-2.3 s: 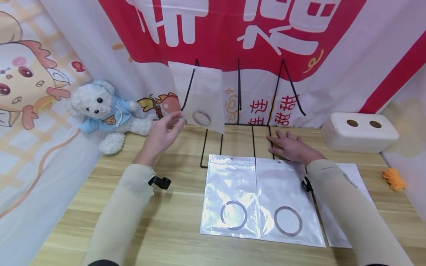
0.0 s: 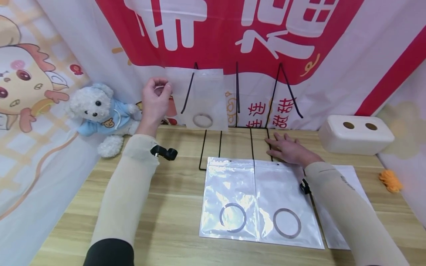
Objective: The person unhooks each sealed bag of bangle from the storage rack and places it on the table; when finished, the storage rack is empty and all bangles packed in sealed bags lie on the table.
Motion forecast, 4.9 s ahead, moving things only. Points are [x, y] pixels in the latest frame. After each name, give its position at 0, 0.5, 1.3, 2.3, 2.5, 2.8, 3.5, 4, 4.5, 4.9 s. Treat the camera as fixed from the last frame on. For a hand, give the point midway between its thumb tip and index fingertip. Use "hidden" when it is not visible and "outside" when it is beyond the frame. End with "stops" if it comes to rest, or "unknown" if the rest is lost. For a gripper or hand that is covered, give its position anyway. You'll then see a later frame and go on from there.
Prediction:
sealed plastic bag with a brownish bangle: [198, 99] [197, 100] [196, 109] [185, 129] [185, 135] [182, 138] [178, 147] [169, 158] [168, 159] [171, 162]
left hand: [167, 82] [166, 81] [163, 87] [153, 102] [152, 105] [149, 110] [141, 119] [137, 131] [141, 136] [147, 137]

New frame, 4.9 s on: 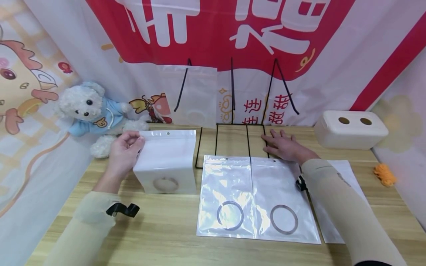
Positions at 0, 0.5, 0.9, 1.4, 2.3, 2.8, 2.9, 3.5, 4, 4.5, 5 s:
sealed plastic bag with a brownish bangle: [166, 161] [170, 162] [171, 174] [171, 190] stops
left hand: [141, 137] [145, 133] [151, 141] [154, 155] [156, 158] [156, 132] [155, 122] [153, 77] [158, 69] stops

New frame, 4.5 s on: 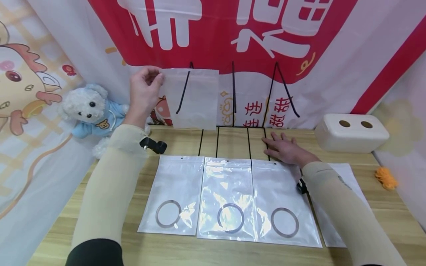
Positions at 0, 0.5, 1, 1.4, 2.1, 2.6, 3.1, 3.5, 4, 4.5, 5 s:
sealed plastic bag with a pale white bangle: [192, 99] [191, 101] [189, 102] [186, 110] [185, 124] [182, 132] [180, 138] [177, 144] [161, 149] [124, 161] [91, 183]
left hand: [161, 72] [160, 73] [158, 74] [155, 81] [150, 95] [147, 103] [143, 110] [139, 113] [118, 120] [82, 135] [52, 154]

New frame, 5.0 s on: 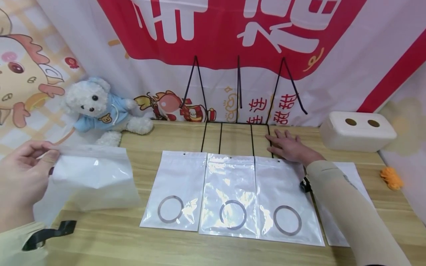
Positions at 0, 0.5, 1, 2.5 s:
sealed plastic bag with a pale white bangle: [94, 177] [100, 183] [117, 190] [128, 185]
left hand: [54, 148] [67, 149] [96, 152] [113, 150]

